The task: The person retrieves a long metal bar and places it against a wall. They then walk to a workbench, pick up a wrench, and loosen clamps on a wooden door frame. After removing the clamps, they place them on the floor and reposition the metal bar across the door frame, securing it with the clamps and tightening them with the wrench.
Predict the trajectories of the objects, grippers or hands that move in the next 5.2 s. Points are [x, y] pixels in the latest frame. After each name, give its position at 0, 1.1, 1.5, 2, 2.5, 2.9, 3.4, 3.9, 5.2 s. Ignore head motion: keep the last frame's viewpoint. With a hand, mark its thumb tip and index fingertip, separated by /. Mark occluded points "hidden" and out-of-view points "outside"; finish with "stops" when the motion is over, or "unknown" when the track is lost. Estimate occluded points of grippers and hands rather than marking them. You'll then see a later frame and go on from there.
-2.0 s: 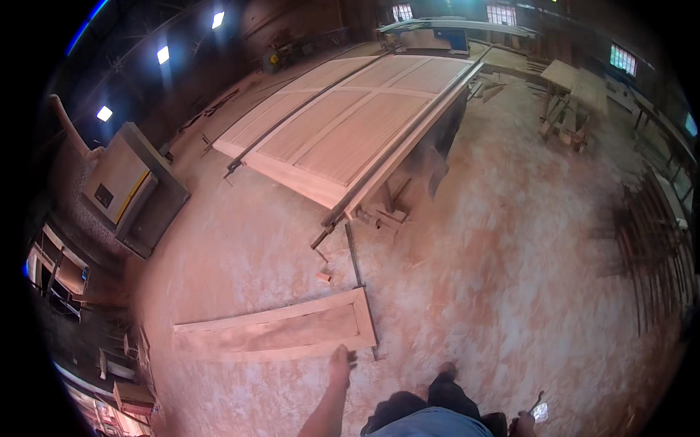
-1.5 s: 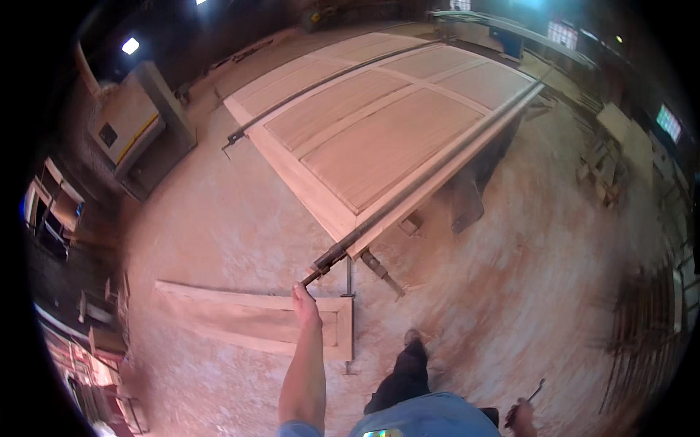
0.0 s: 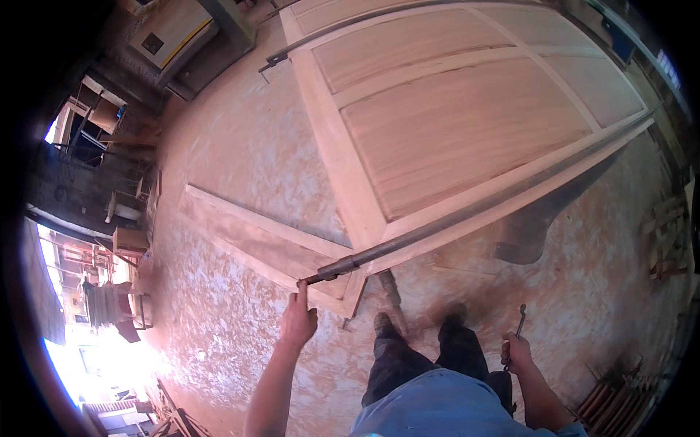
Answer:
metal ring wrench: [515, 336] [463, 345] [471, 365] [414, 334] [413, 322] [414, 325] [409, 327] [421, 323] [457, 334]
long pipe clamp with crank handle: [498, 199] [495, 199] [504, 195] [514, 188] [537, 185] stops
left hand: [313, 307]/[304, 288] [300, 286]/[302, 279] [305, 258]/[315, 261] [312, 290]/[326, 300] [304, 218]/[315, 225] [341, 170]/[354, 171] [339, 175]/[352, 174] [336, 174]/[351, 174] [323, 148]/[338, 155]
right hand: [509, 336]/[504, 339] [456, 340]/[450, 342] [464, 358]/[459, 360] [421, 319]/[399, 332] [419, 308]/[402, 323] [403, 324]/[401, 326] [395, 322]/[397, 325] [411, 321]/[410, 326] [456, 327]/[445, 329]

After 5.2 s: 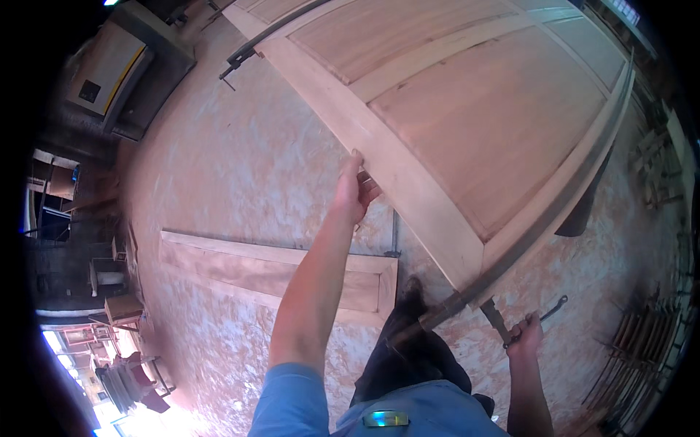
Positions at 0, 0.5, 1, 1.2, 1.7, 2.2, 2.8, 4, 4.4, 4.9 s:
metal ring wrench: [540, 319] [536, 316] [540, 314] [558, 329] [569, 375] [526, 402] [538, 357] [524, 360] [525, 381] outside
long rusty pipe clamp: [491, 314] [486, 305] [486, 300] [508, 325] [532, 351] [508, 325] [506, 324] [505, 341] [517, 344] [371, 278]
left hand: [354, 153]/[368, 158] [298, 211]/[307, 213] [275, 109]/[281, 124] [278, 86]/[299, 99] [285, 72]/[308, 68] [294, 77]/[306, 84] [298, 76]/[309, 83] [285, 85]/[297, 92] [280, 98]/[298, 99] [298, 187]/[305, 197]
right hand: [536, 312]/[528, 318] [535, 308]/[527, 314] [532, 311]/[525, 316] [545, 324]/[538, 327] [562, 367]/[555, 369] [531, 384]/[528, 374] [546, 347]/[535, 342] [519, 362]/[513, 367] [518, 375]/[515, 370] outside

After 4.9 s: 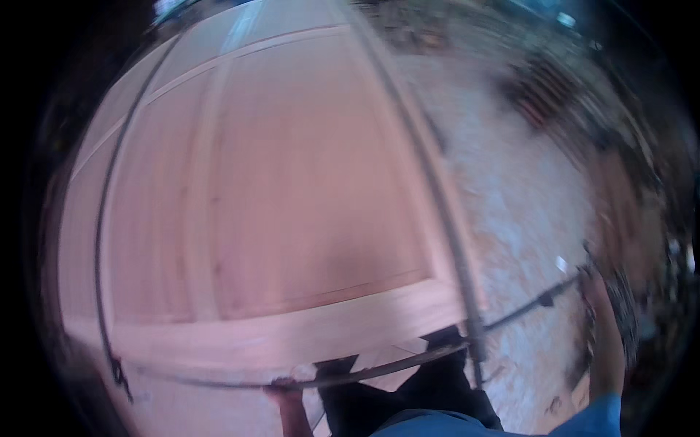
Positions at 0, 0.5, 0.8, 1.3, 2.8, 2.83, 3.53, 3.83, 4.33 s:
metal ring wrench: [591, 268] [585, 266] [582, 239] [583, 218] [515, 225] [525, 229] [635, 264] [583, 203] [490, 104]
long rusty pipe clamp: [372, 373] [478, 367] [505, 349] [535, 320] hidden hidden [576, 193] [514, 107] [418, 55]
left hand: [261, 382]/[273, 382] [321, 425]/[332, 424] outside/[370, 434] outside outside outside [585, 342]/[576, 352] [582, 290]/[572, 303] [541, 241]/[531, 256]
right hand: [582, 271]/[579, 274] [583, 268]/[580, 271] [582, 245]/[580, 250] [582, 220]/[579, 223] [522, 230]/[520, 233] [530, 238]/[523, 241] [639, 278]/[634, 291] [589, 208]/[586, 223] [486, 97]/[490, 117]

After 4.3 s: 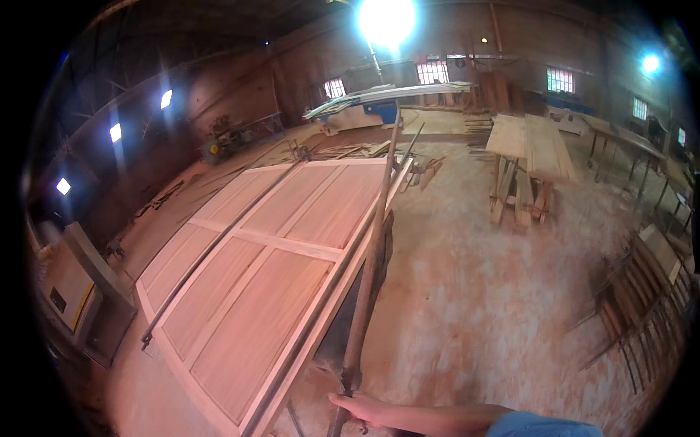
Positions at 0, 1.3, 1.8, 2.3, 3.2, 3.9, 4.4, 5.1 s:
metal ring wrench: [352, 400] [358, 217] [384, 186] [436, 167] [434, 156] [415, 147] [433, 152] [442, 167]
long rusty pipe clamp: [362, 306] [358, 205] [362, 221] [363, 212] [387, 170] [381, 174] stops
small metal pin: hidden hidden hidden hidden [391, 154] [389, 151] [373, 157] [363, 181]
left hand: outside [328, 246]/[322, 248] [324, 247]/[319, 249] [347, 210]/[342, 214] [391, 153]/[391, 156] [389, 151]/[388, 152] [371, 156]/[373, 158] [363, 181]/[361, 183]
right hand: [331, 396]/[333, 411] [343, 207]/[345, 218] [372, 184]/[374, 189] [429, 166]/[430, 167] [431, 157]/[432, 157] [412, 147]/[412, 148] [431, 150]/[431, 153] [438, 167]/[439, 169]

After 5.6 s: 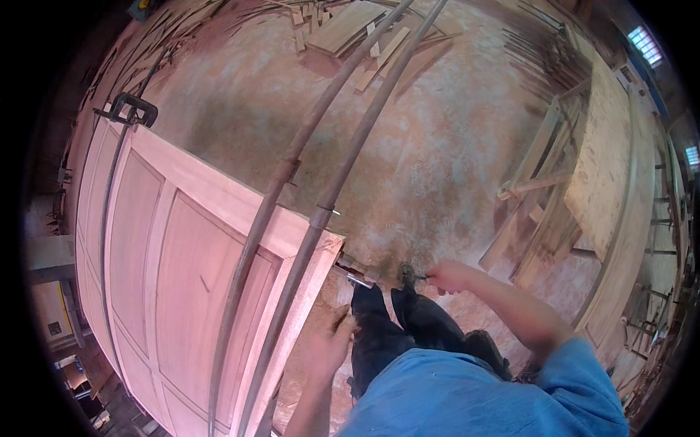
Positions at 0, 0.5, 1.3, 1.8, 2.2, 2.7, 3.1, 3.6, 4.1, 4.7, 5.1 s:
metal ring wrench: [427, 277] [428, 280] [425, 280] [413, 309] [391, 313] [390, 302] [395, 290] [401, 275] [413, 274] [415, 256] [431, 261]
dark pipe clamp with T-handle: [352, 265] [350, 267] [342, 269] [350, 272] [352, 269] [350, 260] [354, 265] [353, 254] [289, 211] [292, 206] [294, 206]
left hand: [349, 320]/[346, 309] [359, 273]/[355, 266] [366, 257]/[364, 256] [377, 252]/[374, 248] [371, 258]/[374, 254] [363, 260]/[367, 256] [364, 258]/[368, 261] [367, 252]/[370, 253] [368, 244]/[368, 239] stops
right hand: [428, 282]/[435, 287] [444, 285]/[446, 284] [434, 285]/[439, 286] [409, 308]/[413, 314] [378, 315]/[373, 330] [363, 309]/[364, 313] [371, 306]/[369, 299] [378, 282]/[373, 275] [411, 267]/[408, 265] [418, 244]/[416, 238] [457, 245]/[460, 243]

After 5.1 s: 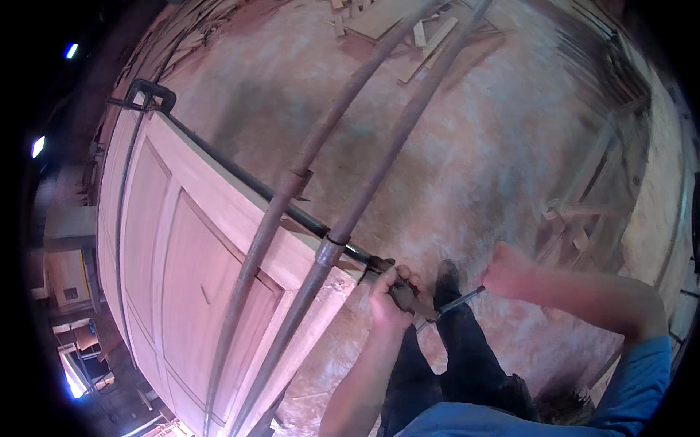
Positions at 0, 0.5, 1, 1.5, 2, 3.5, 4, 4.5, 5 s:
metal ring wrench: [465, 298] [457, 284] [449, 343] [422, 339] [456, 317] [459, 317] [417, 344] [453, 290] [486, 326]
dark pipe clamp with T-handle: [306, 221] [305, 221] [310, 231] [307, 219] [306, 223] [303, 217] [310, 222] [305, 219] [324, 230]
left hand: [390, 272]/[399, 272] [388, 267]/[395, 268] [395, 266]/[402, 272] [392, 270]/[401, 274] [393, 276]/[397, 270] [387, 270]/[396, 266] [381, 271]/[397, 265] [384, 276]/[399, 267] [399, 292]/[407, 292]
right hand: [498, 284]/[501, 282] [492, 260]/[493, 259] [449, 353]/[446, 367] [393, 355]/[396, 364] [464, 321]/[467, 314] [484, 330]/[485, 324] [394, 353]/[389, 362] [460, 268]/[456, 264] [496, 323]/[503, 323]

